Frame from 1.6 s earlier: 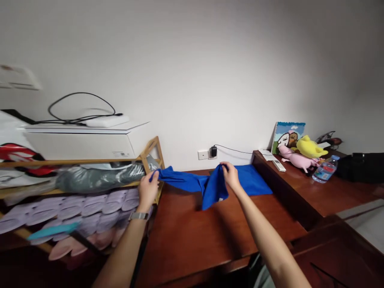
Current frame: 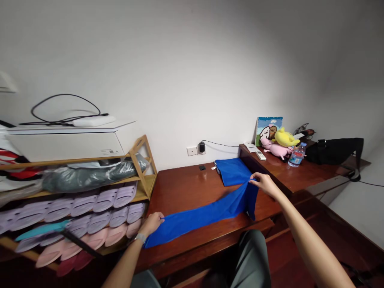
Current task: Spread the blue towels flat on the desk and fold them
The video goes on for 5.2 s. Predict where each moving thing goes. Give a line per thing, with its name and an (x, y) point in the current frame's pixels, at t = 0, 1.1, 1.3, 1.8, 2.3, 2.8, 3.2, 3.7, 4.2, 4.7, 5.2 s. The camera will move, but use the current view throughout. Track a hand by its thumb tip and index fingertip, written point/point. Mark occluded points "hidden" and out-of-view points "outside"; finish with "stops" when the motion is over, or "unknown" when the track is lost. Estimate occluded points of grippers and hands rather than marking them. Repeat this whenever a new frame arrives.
right hand: (250, 180)/(251, 181) (254, 174)/(253, 175) (245, 184)/(244, 184) (241, 184)/(241, 182) (236, 193)/(237, 188) (222, 198)/(223, 191) (179, 207)/(181, 199) (239, 190)/(241, 186) (228, 195)/(228, 188) (229, 201)/(230, 195) (215, 194)/(215, 188)

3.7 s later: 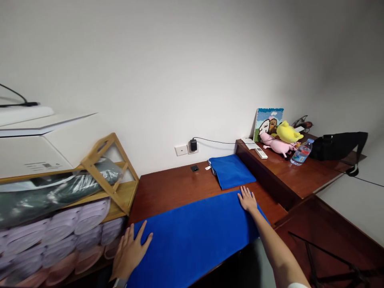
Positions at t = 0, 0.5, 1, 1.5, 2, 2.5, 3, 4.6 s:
left hand: (149, 236)/(143, 223) (155, 231)/(150, 218) (153, 238)/(148, 225) (157, 227)/(155, 216) (143, 233)/(135, 223) (163, 228)/(159, 216) (149, 244)/(141, 231) outside/(113, 284)
right hand: (238, 194)/(240, 187) (227, 203)/(226, 193) (229, 209)/(228, 200) (212, 202)/(211, 194) (239, 196)/(239, 188) (220, 208)/(219, 198) (230, 208)/(230, 198) (240, 214)/(239, 203)

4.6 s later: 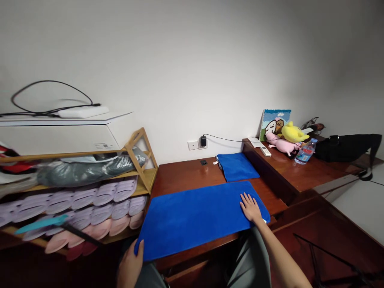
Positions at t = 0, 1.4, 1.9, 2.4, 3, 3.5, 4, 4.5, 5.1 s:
left hand: (141, 242)/(139, 240) (139, 249)/(136, 244) (175, 206)/(172, 198) (162, 209)/(155, 201) (171, 203)/(166, 196) (164, 205)/(156, 198) (190, 206)/(190, 197) (159, 221)/(155, 210) (174, 214)/(173, 205)
right hand: (241, 203)/(241, 194) (244, 205)/(244, 197) (198, 201)/(198, 193) (242, 187)/(244, 182) (199, 200)/(198, 193) (244, 188)/(245, 182) (196, 205)/(195, 197) (240, 192)/(240, 185) (204, 205)/(203, 197)

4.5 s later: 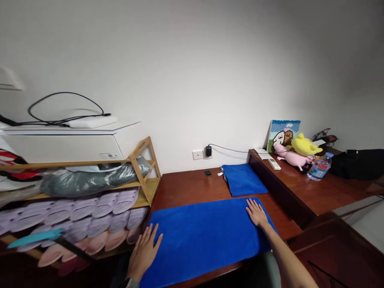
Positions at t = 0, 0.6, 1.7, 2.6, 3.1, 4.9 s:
left hand: (159, 237)/(156, 224) (175, 231)/(175, 220) (166, 220)/(163, 210) (161, 246)/(162, 231) (147, 268)/(151, 250) (260, 242)/(265, 239)
right hand: (247, 207)/(247, 200) (208, 222)/(207, 212) (241, 205)/(241, 198) (259, 215)/(258, 207) (263, 229)/(261, 220) unknown

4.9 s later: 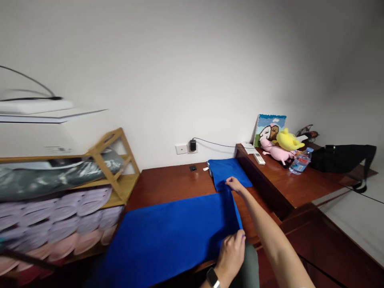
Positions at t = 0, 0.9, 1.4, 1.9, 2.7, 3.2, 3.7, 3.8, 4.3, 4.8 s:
blue towel: (183, 234) (153, 254) (151, 253) (134, 256) (144, 241) (176, 226) (179, 220) stops

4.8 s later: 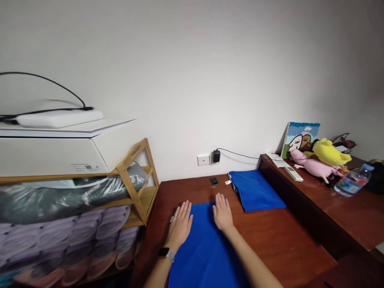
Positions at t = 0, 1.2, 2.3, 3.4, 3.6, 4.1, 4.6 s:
left hand: (192, 217)/(192, 204) (184, 277)/(182, 253) (192, 268)/(194, 247) (197, 232)/(195, 219) (184, 237)/(180, 224) (199, 220)/(198, 209) (183, 220)/(178, 210)
right hand: (213, 207)/(214, 197) (229, 254)/(229, 236) (215, 257)/(216, 237) (212, 223)/(215, 212) (227, 222)/(230, 211) (206, 215)/(208, 204) (226, 208)/(229, 201)

